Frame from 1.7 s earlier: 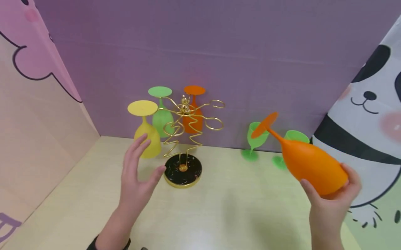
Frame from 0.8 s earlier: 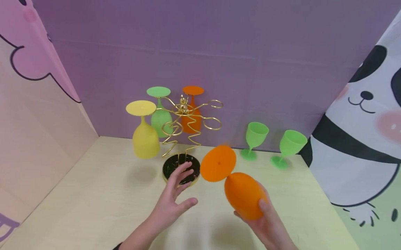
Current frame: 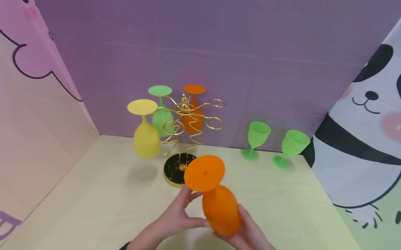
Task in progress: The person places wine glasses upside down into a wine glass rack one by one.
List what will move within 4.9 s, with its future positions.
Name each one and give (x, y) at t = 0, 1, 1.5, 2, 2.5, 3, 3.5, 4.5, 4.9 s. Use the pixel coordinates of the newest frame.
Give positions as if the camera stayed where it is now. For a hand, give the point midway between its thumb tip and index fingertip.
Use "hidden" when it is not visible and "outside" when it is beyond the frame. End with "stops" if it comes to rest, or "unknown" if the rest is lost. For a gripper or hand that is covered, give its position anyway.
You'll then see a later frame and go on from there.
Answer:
orange plastic wine glass: (218, 203) (215, 200) (214, 200) (212, 199) (210, 200) (208, 200) (200, 193) (159, 156) (159, 149)
left hand: (207, 198) (213, 198) (212, 198) (210, 196) (207, 196) (205, 196) (198, 189) (159, 153) (160, 145)
right hand: (231, 201) (226, 198) (226, 198) (226, 197) (223, 199) (222, 198) (225, 194) (258, 161) (273, 146)

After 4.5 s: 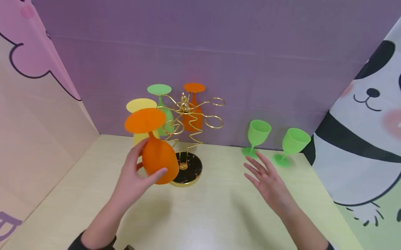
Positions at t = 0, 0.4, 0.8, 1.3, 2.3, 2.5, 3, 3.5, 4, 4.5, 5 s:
orange plastic wine glass: (159, 156) (159, 148) (161, 147) (164, 145) (164, 142) (165, 142) (170, 144) (174, 147) (175, 150) (175, 151) (175, 153)
left hand: (159, 153) (160, 145) (163, 144) (166, 141) (167, 138) (168, 137) (172, 139) (175, 144) (176, 149) stops
right hand: (258, 160) (274, 145) (285, 136) (294, 133) (288, 138) stops

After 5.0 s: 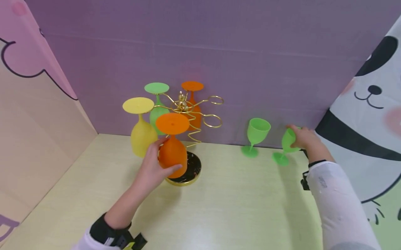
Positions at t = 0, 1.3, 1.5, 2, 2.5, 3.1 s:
left hand: (175, 151) (175, 154) (174, 154) (161, 148) (155, 121) (172, 85)

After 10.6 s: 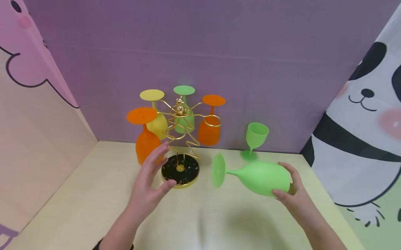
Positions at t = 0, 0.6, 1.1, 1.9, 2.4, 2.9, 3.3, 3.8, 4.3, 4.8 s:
green plastic wine glass: (259, 177) (236, 199) (223, 204) (218, 197) (217, 197) (218, 199) (218, 199) (217, 199) (207, 190) (167, 162)
left hand: (174, 163) (204, 191) (215, 198) (218, 193) (216, 193) (216, 197) (217, 197) (216, 197) (204, 190) (166, 164)
right hand: (276, 174) (247, 189) (233, 194) (231, 193) (230, 192) (229, 194) (229, 195) (228, 196) (230, 190) (243, 179)

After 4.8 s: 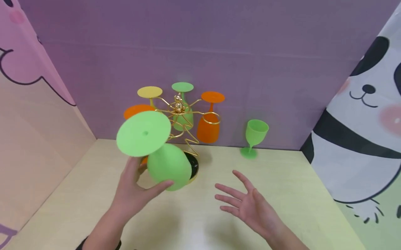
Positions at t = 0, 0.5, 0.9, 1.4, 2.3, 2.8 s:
green plastic wine glass: (165, 161) (152, 154) (153, 150) (156, 150) (167, 149) (172, 150)
left hand: (164, 163) (151, 152) (152, 147) (157, 146) (168, 144) (174, 146)
right hand: (242, 177) (258, 157) (270, 139) (275, 122) (253, 126) (252, 125)

